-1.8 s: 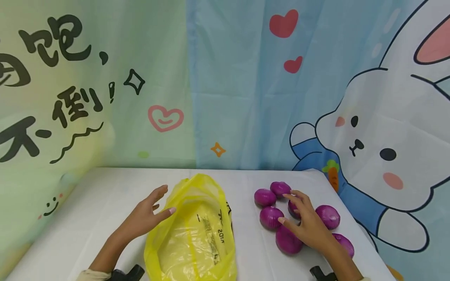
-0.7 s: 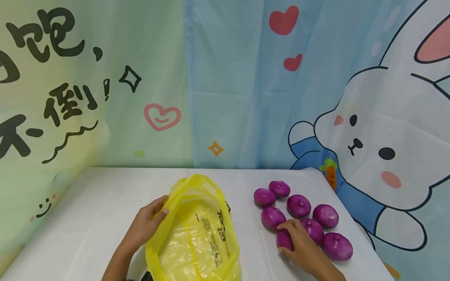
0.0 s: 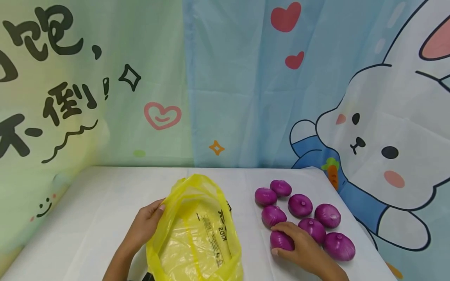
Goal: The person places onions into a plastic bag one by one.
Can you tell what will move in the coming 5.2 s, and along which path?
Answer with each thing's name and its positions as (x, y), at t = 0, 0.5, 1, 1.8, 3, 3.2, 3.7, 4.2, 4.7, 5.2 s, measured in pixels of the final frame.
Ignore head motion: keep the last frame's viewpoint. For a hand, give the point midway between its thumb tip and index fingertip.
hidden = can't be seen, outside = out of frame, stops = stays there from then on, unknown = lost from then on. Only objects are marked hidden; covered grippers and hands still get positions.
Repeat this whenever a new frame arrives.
purple onion: (283, 241) (265, 212) (239, 197) (201, 209) (206, 234) stops
right hand: (274, 236) (260, 208) (241, 190) (198, 200) (202, 229) (204, 227) (225, 210) (244, 196) (270, 197) (278, 202)

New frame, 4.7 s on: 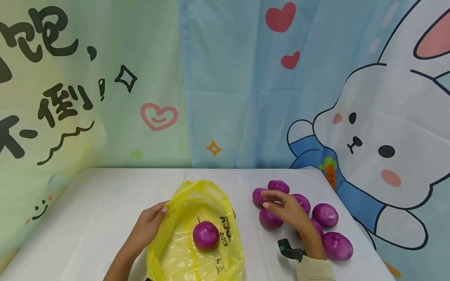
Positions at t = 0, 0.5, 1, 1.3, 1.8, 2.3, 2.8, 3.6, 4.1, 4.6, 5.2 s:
purple onion: (271, 219) (271, 219) (269, 216) (269, 215) (268, 216) (265, 204) (254, 198) (224, 194) (207, 201) (195, 216) (202, 218)
right hand: (267, 197) (275, 202) (269, 209) (269, 209) (269, 209) (267, 198) (260, 193) (233, 188) (216, 195) (199, 209) (202, 212)

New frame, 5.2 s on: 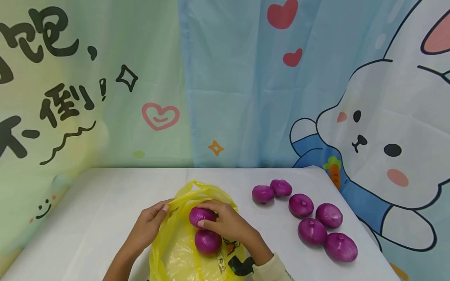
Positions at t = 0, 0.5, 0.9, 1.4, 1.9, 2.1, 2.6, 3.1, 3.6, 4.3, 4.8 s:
purple onion: (202, 218) (204, 222) (204, 228) (206, 227) stops
right hand: (203, 212) (203, 219) (204, 224) (205, 221) (208, 214) (213, 205) (232, 189) (255, 180) (260, 188) (263, 189) (263, 183)

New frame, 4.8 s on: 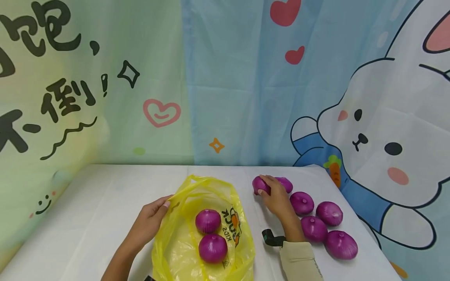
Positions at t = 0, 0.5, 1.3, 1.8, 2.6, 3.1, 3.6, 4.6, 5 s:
purple onion: (262, 185) (255, 176) (245, 174) (233, 181) (198, 220) (192, 232) (188, 238) (186, 252) (186, 252)
right hand: (264, 181) (260, 173) (253, 171) (242, 177) (204, 211) (196, 222) (191, 230) (198, 223) (214, 205)

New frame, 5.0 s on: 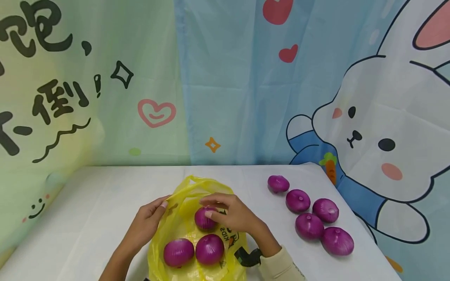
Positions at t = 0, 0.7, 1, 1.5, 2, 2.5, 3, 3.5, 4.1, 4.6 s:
purple onion: (278, 183) (278, 183) (278, 183) (278, 183) (278, 183) (270, 183) (265, 186) (258, 176) (235, 176) (207, 203)
right hand: (210, 205) (246, 179) (254, 175) (269, 171) (265, 175) (266, 179) (264, 183) (258, 174) (238, 174) (210, 202)

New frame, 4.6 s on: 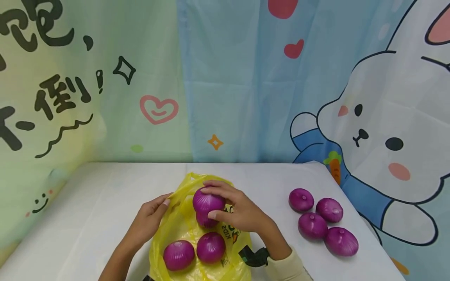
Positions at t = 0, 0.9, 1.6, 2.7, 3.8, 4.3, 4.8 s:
purple onion: (209, 201) (203, 211) (183, 222) stops
purple onion: (342, 242) (342, 242) (342, 242) (342, 242) (345, 241) (347, 228) (330, 215)
right hand: (211, 201) (205, 206) (221, 194) (337, 212) (341, 227) (345, 214) (329, 204)

